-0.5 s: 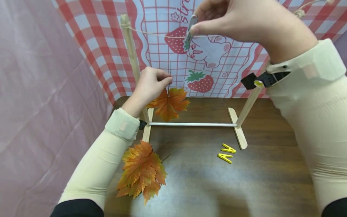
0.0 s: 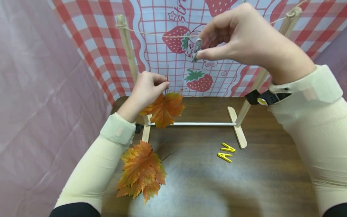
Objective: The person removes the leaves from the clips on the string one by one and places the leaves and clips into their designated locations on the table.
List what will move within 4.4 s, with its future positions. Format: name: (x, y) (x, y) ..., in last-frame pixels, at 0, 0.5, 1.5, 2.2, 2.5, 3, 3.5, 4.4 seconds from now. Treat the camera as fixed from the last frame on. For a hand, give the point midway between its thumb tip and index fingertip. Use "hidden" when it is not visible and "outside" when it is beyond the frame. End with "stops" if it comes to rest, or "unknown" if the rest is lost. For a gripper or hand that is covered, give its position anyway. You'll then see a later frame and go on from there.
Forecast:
orange maple leaf: hidden (156, 119) (148, 140) (151, 153) (153, 159) (156, 168) (158, 174) (157, 183)
gray clothespin: hidden (204, 66) (218, 87) (220, 103) (219, 111) (217, 126) (215, 141) (217, 160)

